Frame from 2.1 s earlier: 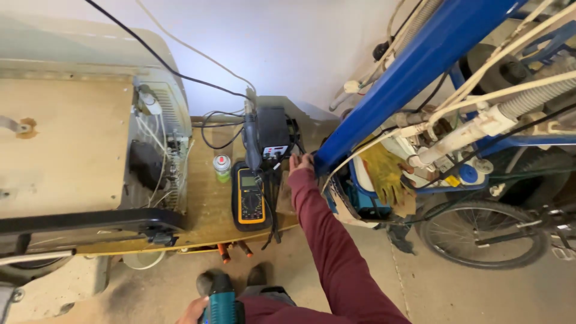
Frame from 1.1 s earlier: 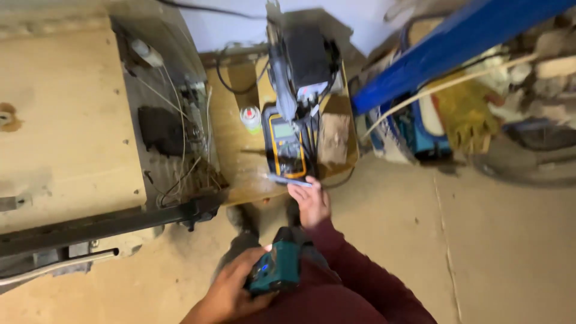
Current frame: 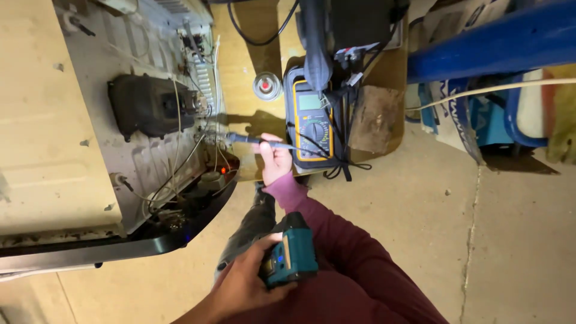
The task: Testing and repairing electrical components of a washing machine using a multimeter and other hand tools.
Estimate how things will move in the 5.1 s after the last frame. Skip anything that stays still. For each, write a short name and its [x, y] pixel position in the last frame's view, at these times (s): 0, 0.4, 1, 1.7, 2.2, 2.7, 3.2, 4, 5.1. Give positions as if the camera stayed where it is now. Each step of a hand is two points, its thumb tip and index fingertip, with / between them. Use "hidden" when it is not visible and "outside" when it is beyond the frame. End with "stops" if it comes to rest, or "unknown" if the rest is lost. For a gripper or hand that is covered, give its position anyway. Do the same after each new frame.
teal handheld work light: [290, 254] [285, 247] [279, 236] [278, 240] [281, 241] [281, 239] stops
corded soldering iron: [255, 140] [244, 130] stops
left hand: [290, 286]/[278, 236] [284, 280]/[272, 232] [281, 273]/[267, 226] [279, 278]/[267, 228] [281, 279]/[269, 229] stops
right hand: [264, 146]/[263, 138] [260, 135]/[260, 127] [255, 127]/[252, 125] stops

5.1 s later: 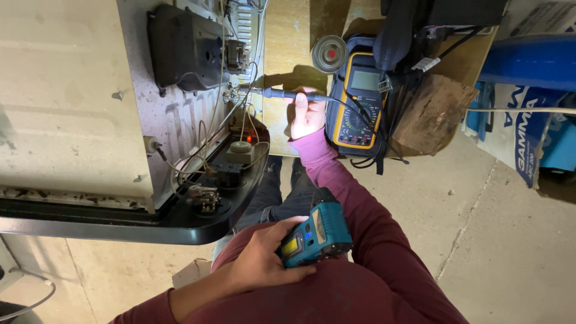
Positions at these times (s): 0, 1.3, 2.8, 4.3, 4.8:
teal handheld work light: [316, 232] [316, 231] [314, 231] [311, 231] [317, 199]
corded soldering iron: [284, 94] [285, 94] [284, 95] [296, 112] [292, 99]
left hand: [309, 272]/[305, 218] [310, 272]/[305, 217] [309, 272]/[304, 218] [308, 270]/[300, 217] [317, 232]/[306, 189]
right hand: [300, 95]/[295, 95] [301, 95]/[296, 95] [300, 97]/[299, 94] [310, 117]/[310, 107] [307, 103]/[308, 97]

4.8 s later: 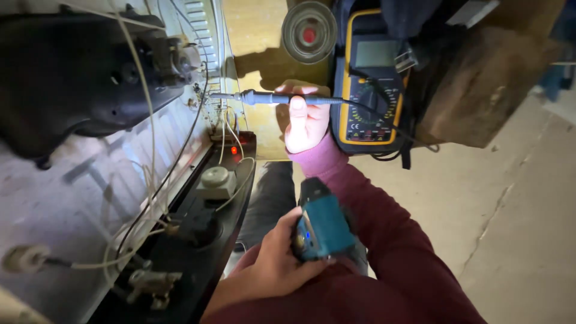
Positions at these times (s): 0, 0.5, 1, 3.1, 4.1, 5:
teal handheld work light: [322, 223] [336, 204] [338, 203] [344, 199] [350, 202] [346, 194]
left hand: [325, 264]/[306, 213] [341, 242]/[324, 190] [335, 233]/[322, 187] [337, 229]/[326, 179] [340, 233]/[330, 185] [340, 228]/[329, 178]
right hand: [295, 101]/[296, 90] [292, 101]/[294, 91] [287, 101]/[295, 93] [287, 96]/[292, 89] [302, 129]/[305, 124] [257, 204]/[260, 198]

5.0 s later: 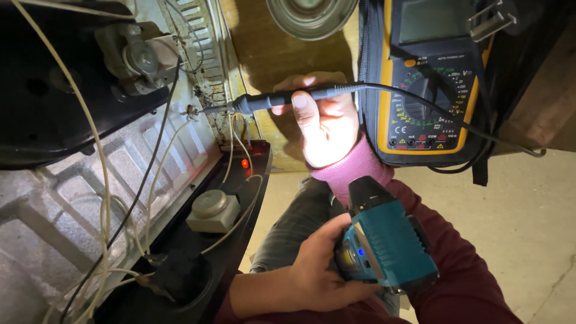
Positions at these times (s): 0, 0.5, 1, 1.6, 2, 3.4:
right hand: [274, 237]/[277, 229] [307, 105]/[312, 90] [301, 105]/[304, 89] [300, 105]/[304, 88] [308, 102]/[313, 87] [300, 121]/[305, 106]

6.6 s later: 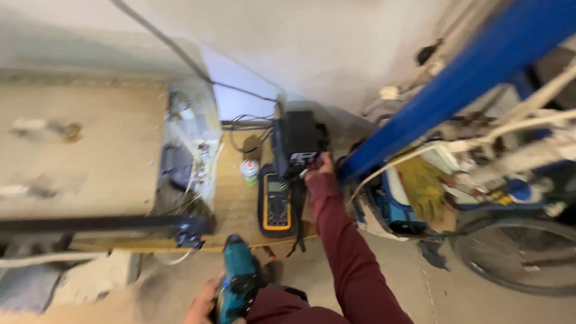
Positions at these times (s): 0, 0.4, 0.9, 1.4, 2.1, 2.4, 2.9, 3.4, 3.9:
teal handheld work light: hidden [253, 295] outside outside outside outside outside outside outside
right hand: [328, 151]/[320, 150] [325, 193]/[323, 186] [288, 316]/[288, 309] outside outside outside outside outside outside

